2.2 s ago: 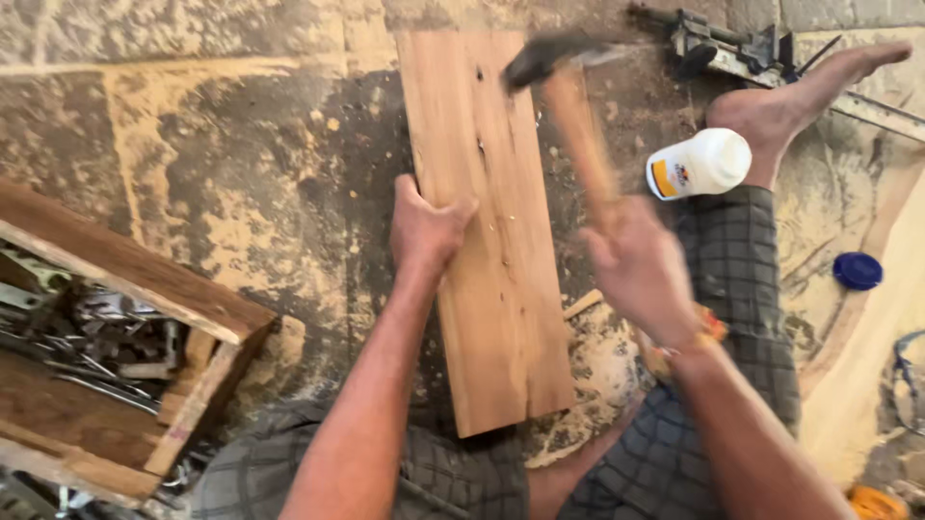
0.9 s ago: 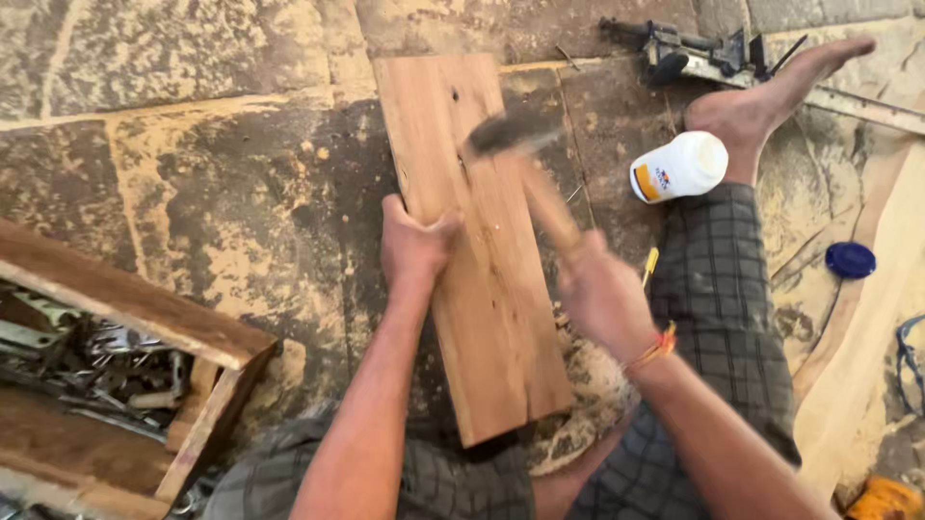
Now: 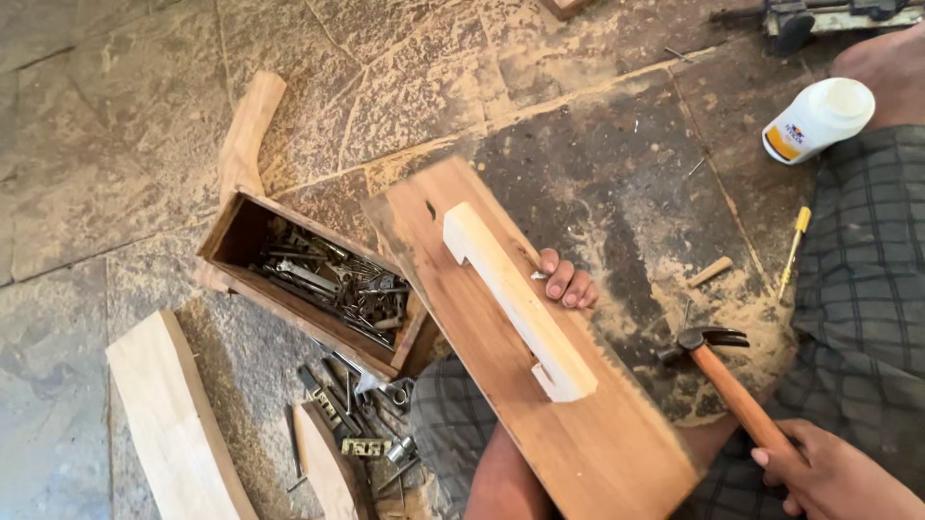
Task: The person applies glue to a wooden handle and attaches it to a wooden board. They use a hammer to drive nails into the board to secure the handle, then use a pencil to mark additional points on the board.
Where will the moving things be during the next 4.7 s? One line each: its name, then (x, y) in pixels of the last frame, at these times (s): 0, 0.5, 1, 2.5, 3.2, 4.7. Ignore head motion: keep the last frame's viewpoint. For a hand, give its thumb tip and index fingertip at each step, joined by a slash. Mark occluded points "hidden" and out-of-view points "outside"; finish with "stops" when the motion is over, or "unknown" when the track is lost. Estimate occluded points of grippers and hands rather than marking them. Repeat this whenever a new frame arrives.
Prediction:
wooden board with handle: (532, 347) (546, 375) (545, 351) (602, 344) (596, 339) (619, 338)
claw hammer with wooden handle: (752, 415) (744, 431) (768, 443) (830, 516) stops
yellow pen: (793, 253) (793, 253) (793, 253) (793, 253) (804, 240) (608, 215)
left hand: (527, 277)/(544, 274) (535, 285)/(547, 290) (546, 284)/(568, 273) (590, 365)/(606, 364) (597, 374)/(611, 367) (626, 382)/(636, 374)
right hand: (755, 451)/(771, 443) (738, 462)/(764, 443) (721, 421)/(718, 372) (734, 321)/(734, 306) (783, 251)/(818, 223) (590, 216)/(597, 213)

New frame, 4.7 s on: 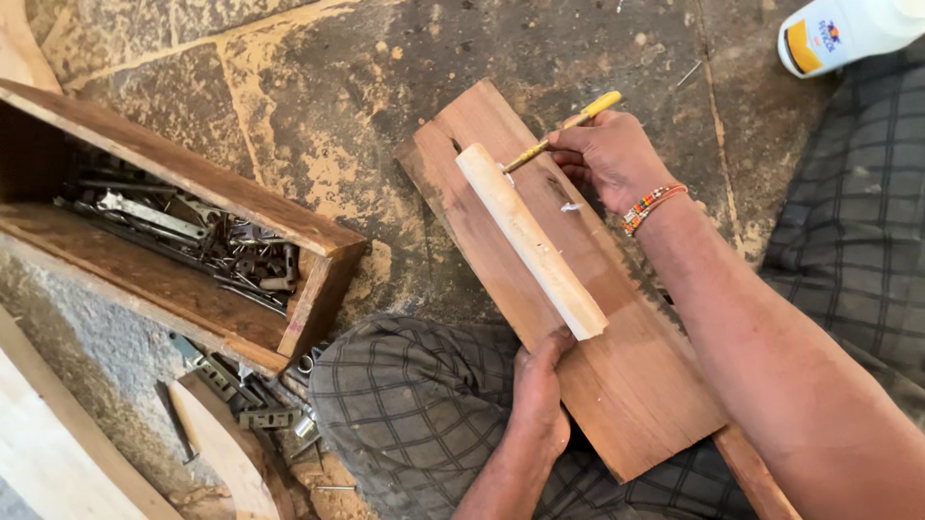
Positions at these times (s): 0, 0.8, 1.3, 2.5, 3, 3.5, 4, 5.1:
wooden board with handle: (561, 282) (539, 285) (537, 288) (536, 288) (535, 297) (537, 299) (537, 298) (536, 289)
yellow pen: (564, 130) (651, 268) (651, 271) (641, 268) (578, 137) (559, 145) (564, 147) (638, 266)
left hand: (564, 335)/(575, 320) (537, 336)/(548, 322) (535, 331)/(536, 314) (535, 329)/(530, 318) (533, 335)/(535, 319) (534, 338)/(532, 327) (533, 340)/(535, 327) (536, 329)/(533, 315)
right hand: (541, 130)/(549, 126) (642, 273)/(650, 272) (638, 276)/(653, 269) (631, 275)/(640, 267) (555, 131)/(567, 126) (535, 140)/(546, 133) (544, 137)/(556, 133) (629, 273)/(636, 264)

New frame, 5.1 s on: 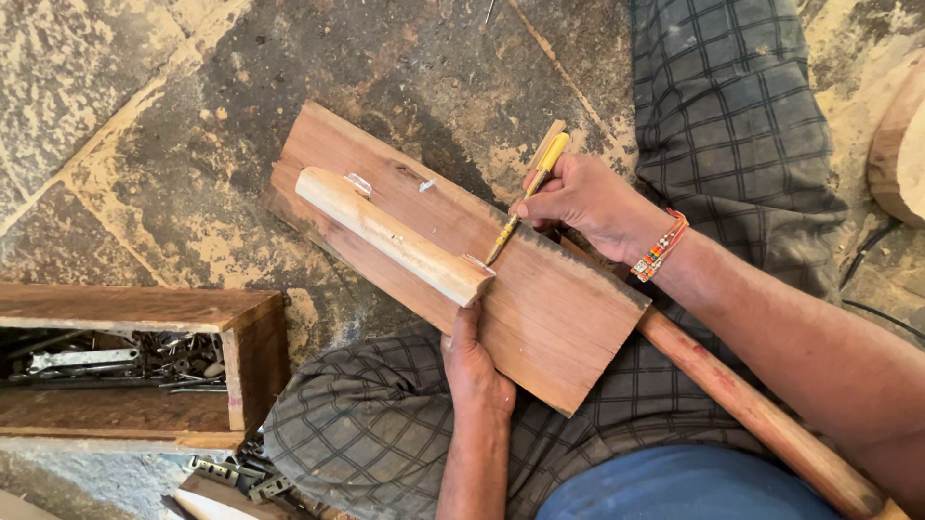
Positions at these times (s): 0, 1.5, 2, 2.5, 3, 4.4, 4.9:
wooden board with handle: (457, 260) (443, 267) (319, 235) (328, 167) (336, 153) (424, 483) (398, 476)
yellow pen: (526, 199) (589, 145) (561, 149) (554, 165) (521, 228) (634, 479) (551, 518)
left hand: (467, 297)/(469, 284) (458, 322)/(446, 293) (347, 288)/(338, 277) (404, 237)/(342, 205) (425, 232)/(353, 198) (363, 496)/(374, 490) (379, 508)/(357, 475)
right hand: (520, 209)/(526, 198) (591, 138)/(593, 138) (572, 143)/(562, 142) (564, 158)/(554, 161) (502, 263)/(493, 230) (736, 481)/(696, 460) outside/(538, 513)

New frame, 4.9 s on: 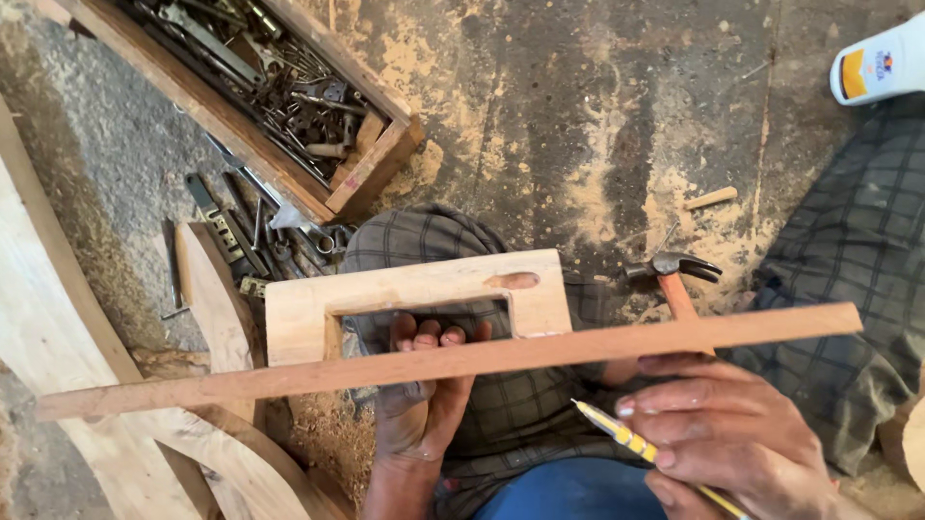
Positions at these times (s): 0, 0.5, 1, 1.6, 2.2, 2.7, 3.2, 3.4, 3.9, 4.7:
wooden board with handle: (448, 358) (445, 390) (446, 391) (447, 389) (446, 384) (447, 384) (435, 304) (471, 252) (617, 223) (601, 183)
yellow pen: (658, 458) (616, 444) (610, 442) (600, 431) (605, 434) (610, 434) (737, 407) (834, 359) (898, 297) (699, 160)
left hand: (419, 371)/(405, 333) (395, 358)/(408, 354) (402, 343)/(410, 358) (396, 343)/(411, 352) (399, 337)/(409, 357) (394, 339)/(406, 355) (428, 349)/(428, 301) (444, 308)/(440, 272) (550, 165)/(567, 161) (592, 163)/(594, 174)
right hand: (639, 466)/(660, 444) (604, 436)/(617, 421) (591, 428)/(603, 418) (591, 423)/(600, 414) (589, 417)/(599, 409) (588, 421)/(602, 406) (655, 381)/(663, 365) (803, 371)/(784, 348) (842, 288)/(832, 281) (707, 157)/(701, 156)

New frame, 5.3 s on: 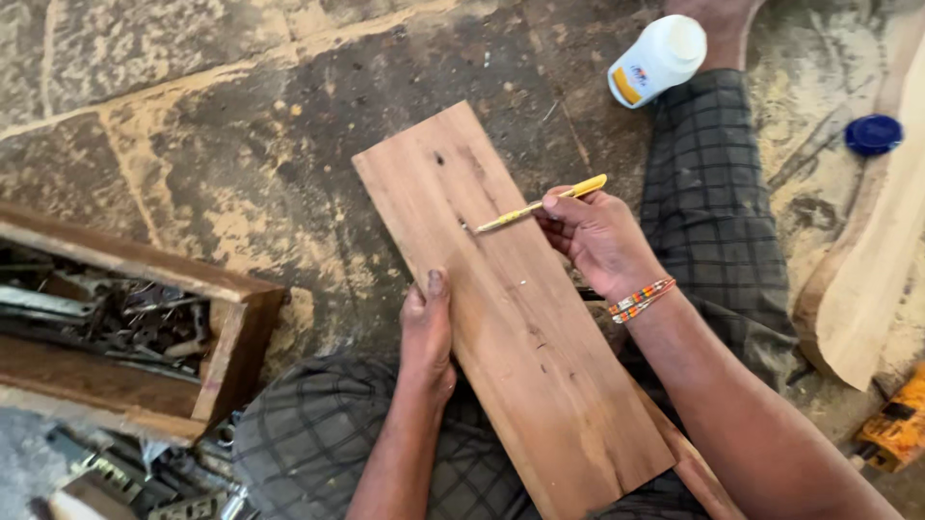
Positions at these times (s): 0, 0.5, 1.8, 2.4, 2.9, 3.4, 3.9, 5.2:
wooden board with handle: (509, 311) (508, 313) (499, 313) (495, 315) (494, 317) (493, 316) (493, 317) (395, 210)
yellow pen: (542, 204) (535, 201) (599, 308) (608, 319) (606, 308) (609, 302) (623, 318) (634, 215)
left hand: (433, 276)/(444, 273) (438, 273)/(448, 271) (429, 275)/(442, 271) (430, 273)/(444, 269) (431, 274)/(445, 268) (432, 273)/(446, 270) (431, 273)/(446, 267) (301, 191)/(321, 190)
right hand: (551, 199)/(551, 196) (545, 196)/(549, 195) (607, 309)/(607, 304) (614, 318)/(613, 313) (611, 311)/(614, 308) (610, 310)/(618, 296) (605, 330)/(622, 317) (631, 213)/(648, 193)

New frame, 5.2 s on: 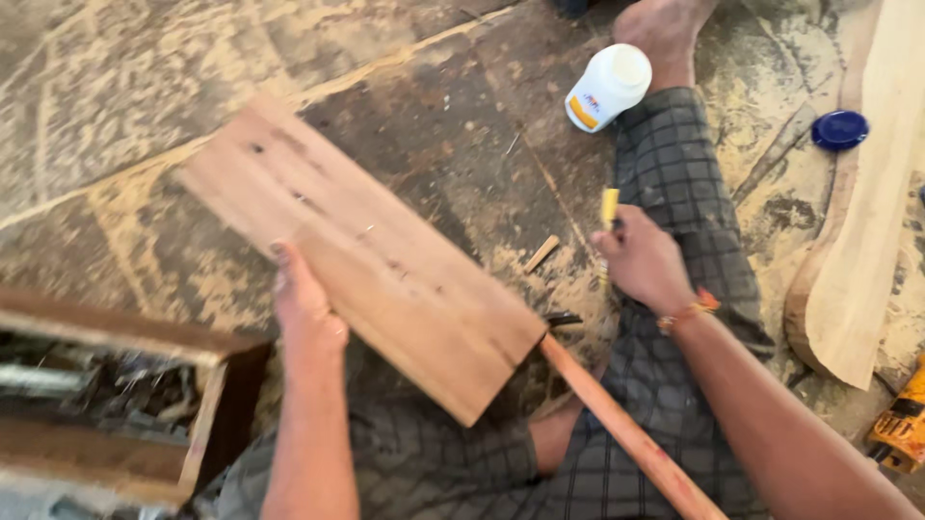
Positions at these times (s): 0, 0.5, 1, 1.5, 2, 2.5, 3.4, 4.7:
wooden board with handle: (364, 257) (344, 242) (370, 210) (358, 233) (348, 247) (348, 247) (366, 241) (375, 242)
claw hammer with wooden handle: (629, 433) (629, 433) (629, 433) (629, 433) (629, 433) (629, 433) (629, 433) (660, 466)
yellow pen: (608, 231) (594, 224) (579, 217) stops
small metal nail: (512, 144) (502, 182) (492, 224) (481, 270) (425, 270) (417, 270) (404, 266) (405, 268)
left hand: (278, 246)/(301, 241) (286, 242)/(298, 244) (399, 196)/(365, 210) (387, 274)/(357, 248) (427, 286)/(419, 268) (422, 272)/(415, 267) (401, 268)/(396, 263) (405, 267)/(400, 266)
right hand: (598, 233)/(614, 211) (505, 144)/(521, 129) (506, 135)/(513, 135) (483, 274)/(489, 269) (437, 277)/(437, 267) (464, 301)/(463, 272) (510, 328)/(516, 288) (588, 414)/(580, 354)

